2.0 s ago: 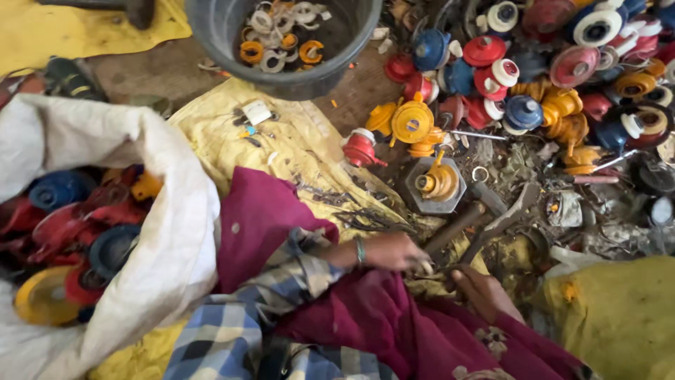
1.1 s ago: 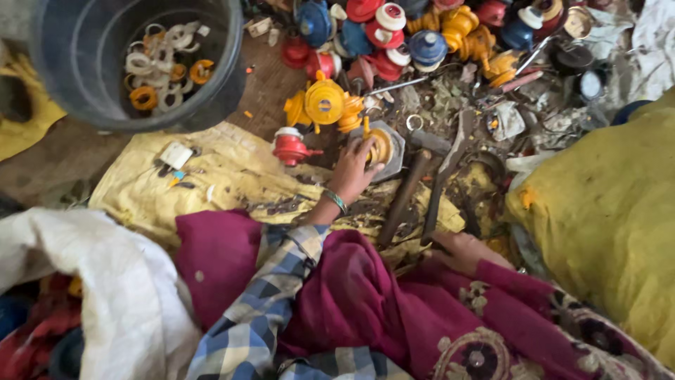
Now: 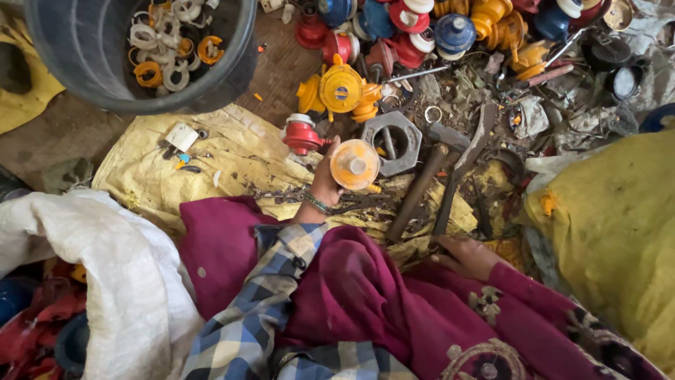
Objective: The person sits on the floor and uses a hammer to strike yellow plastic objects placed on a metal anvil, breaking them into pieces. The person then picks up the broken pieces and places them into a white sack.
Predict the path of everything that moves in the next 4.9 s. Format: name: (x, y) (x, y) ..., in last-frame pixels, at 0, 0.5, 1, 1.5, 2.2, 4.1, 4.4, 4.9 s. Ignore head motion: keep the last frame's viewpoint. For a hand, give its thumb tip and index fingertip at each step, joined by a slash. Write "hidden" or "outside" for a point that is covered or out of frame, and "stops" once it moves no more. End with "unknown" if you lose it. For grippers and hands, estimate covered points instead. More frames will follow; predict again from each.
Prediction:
yellow gas regulator body: (354, 166) (367, 165) (374, 164) (380, 161) (379, 153) stops
wooden-handled hammer: (429, 174) (429, 174) (426, 173) (437, 174) (463, 173) (572, 174) (439, 166) (439, 171)
left hand: (335, 141)/(351, 156) (344, 150)/(351, 164) (355, 150)/(353, 162) (361, 142)/(361, 154) (358, 128)/(359, 137) (364, 135)/(362, 147) stops
right hand: (435, 258)/(434, 238) (421, 259)/(421, 243) (402, 202)/(416, 198) (436, 174)/(423, 180) (442, 199)/(461, 181) (518, 193)/(538, 184) (442, 204)/(453, 187) (445, 187)/(457, 158)

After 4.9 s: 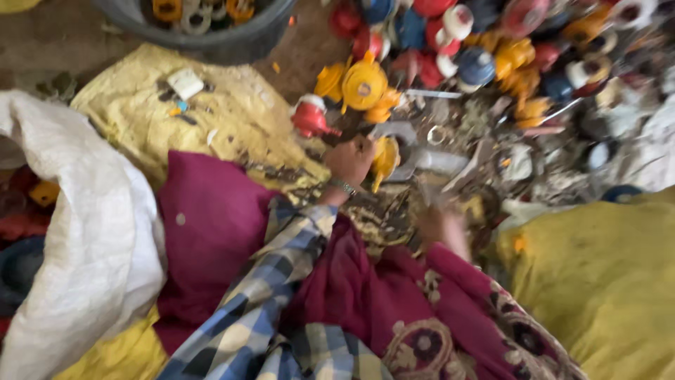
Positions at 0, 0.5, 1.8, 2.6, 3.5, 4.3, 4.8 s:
yellow gas regulator body: (384, 157) (382, 156) (380, 159) (381, 158) (365, 154) (380, 157) (385, 159)
wooden-handled hammer: (432, 188) (599, 244) (612, 241) (551, 216) (415, 189) (444, 199) (417, 188)
left hand: (373, 135)/(366, 146) (368, 134)/(362, 146) (369, 137)/(364, 146) (370, 135)/(365, 144) (358, 131)/(351, 144) (368, 141)/(364, 145) (374, 141)/(368, 145)
right hand: (430, 205)/(447, 181) (549, 234)/(579, 208) (562, 220)/(583, 197) (462, 208)/(481, 194) (404, 213)/(419, 201) (422, 225)/(443, 215) (406, 215)/(418, 212)

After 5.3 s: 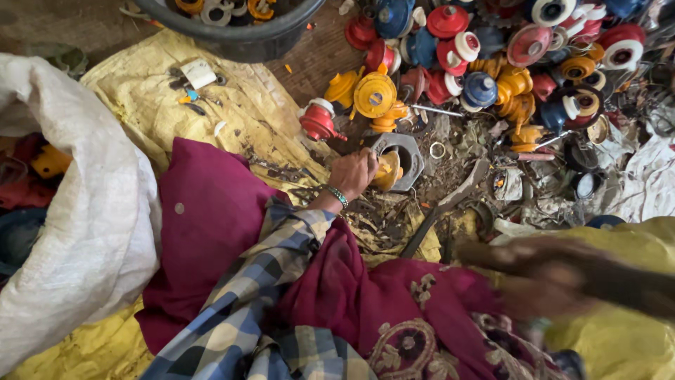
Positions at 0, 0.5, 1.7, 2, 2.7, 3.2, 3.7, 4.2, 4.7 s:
yellow gas regulator body: (386, 170) (386, 167) (384, 166) (384, 167) (384, 170) (380, 164) (380, 163) (380, 166) (379, 158)
wooden-handled hammer: (601, 277) (595, 253) (490, 197) (593, 254) (597, 269) (462, 204) (457, 207) (420, 199) (580, 251)
left hand: (378, 152)/(370, 156) (377, 150)/(369, 153) (375, 148)/(368, 141) (375, 149)/(368, 149) (374, 154)/(367, 155) (371, 145)/(361, 151) (374, 160)/(364, 156) (381, 169)/(368, 168) (374, 168)/(366, 154)
right hand: (523, 253)/(539, 233) (539, 237)/(551, 217) (460, 224)/(462, 220) (520, 237)/(528, 225) (533, 257)/(538, 244) (444, 228)/(443, 231) (437, 233)/(443, 229) (416, 220)/(425, 216) (526, 235)/(522, 219)

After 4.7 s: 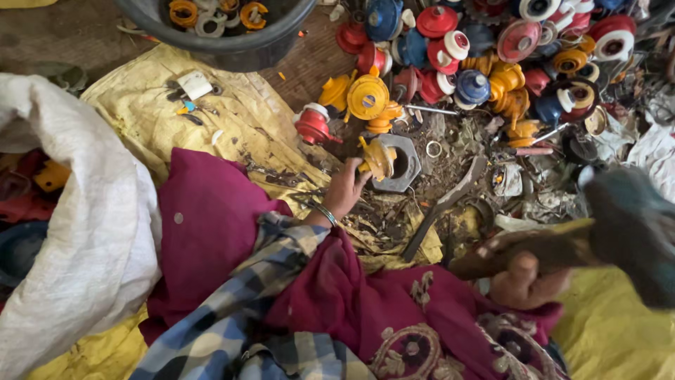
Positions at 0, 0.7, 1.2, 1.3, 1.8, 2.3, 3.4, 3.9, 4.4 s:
yellow gas regulator body: (377, 159) (379, 171) (375, 164) (375, 165) (376, 164) (374, 165) (376, 166) (364, 152) (377, 166)
wooden-handled hammer: (580, 243) (496, 213) (592, 263) (590, 277) (530, 207) (454, 194) (584, 268) (521, 219) (598, 268)
left hand: (372, 170)/(363, 157) (368, 179)/(365, 164) (364, 175)/(359, 160) (365, 175)/(360, 160) (367, 174)/(361, 157) (367, 173)/(363, 156) (365, 178)/(363, 161) (354, 168)/(347, 154) (359, 181)/(362, 164)
right hand: (525, 229)/(520, 213) (452, 230)/(458, 224) (523, 246)/(522, 237) (508, 243)/(509, 234) (499, 233)/(498, 221) (443, 217)/(439, 220) (494, 235)/(490, 227) (492, 240)/(488, 233) (555, 269)/(554, 238)

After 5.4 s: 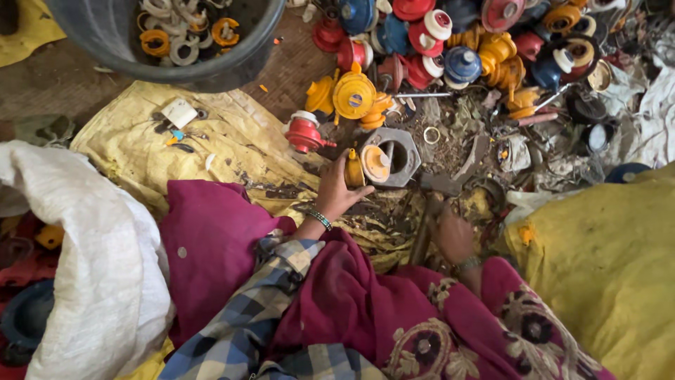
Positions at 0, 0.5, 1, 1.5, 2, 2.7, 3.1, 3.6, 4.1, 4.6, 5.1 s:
yellow gas regulator body: (355, 169) (350, 179) (356, 175) (343, 167) (343, 167) (343, 166) (343, 166) (332, 174) (337, 168) (337, 168) (342, 175)
faded yellow round regulator cover: (376, 163) (370, 179) (405, 211) (407, 202) (303, 102) (1, 272) stops
left hand: (374, 190)/(350, 149) (360, 198)/(355, 160) (358, 181)/(356, 159) (375, 209)/(378, 175) (303, 146)/(301, 138) (360, 169)/(357, 157) (353, 178)/(348, 157) (329, 167)/(322, 152) (391, 224)/(392, 202) outside (354, 171)/(341, 139)
right hand: (425, 221)/(443, 216) (372, 199)/(364, 155) (410, 233)/(409, 185) (439, 197)/(412, 193) (412, 184)/(401, 179) (433, 206)/(428, 199) (402, 237)/(405, 216) (398, 247)/(397, 225) (396, 221)/(403, 210) (394, 223)/(395, 212) (394, 245)/(396, 233)

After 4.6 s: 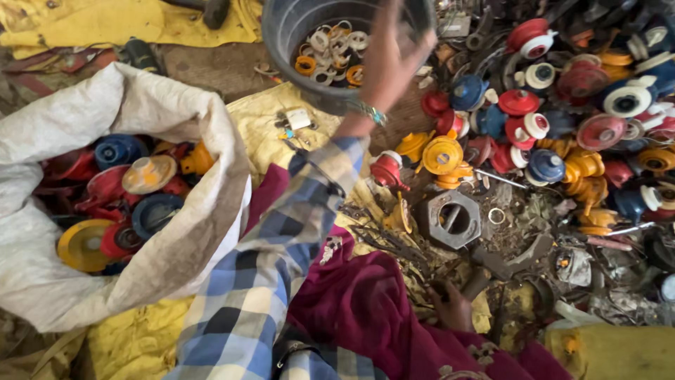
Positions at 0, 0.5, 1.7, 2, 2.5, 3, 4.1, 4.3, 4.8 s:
yellow gas regulator body: (401, 215) (403, 225) (431, 293) (444, 297) (425, 289) (428, 292) (435, 304) stops
left hand: (438, 49)/(416, 10) (417, 224)/(417, 193) (431, 281)/(443, 273) (428, 299)/(443, 296) (425, 263)/(422, 260) (424, 274)/(428, 266) (427, 290)/(432, 278) (428, 292)/(431, 280) (422, 297)/(435, 297)
right hand: (432, 291)/(436, 281) (424, 312)/(430, 301) (412, 309)/(438, 279) (421, 304)/(439, 282) (414, 314)/(430, 281) (446, 318)/(429, 293) (437, 318)/(428, 287) (439, 323)/(426, 290) (442, 321)/(421, 301)

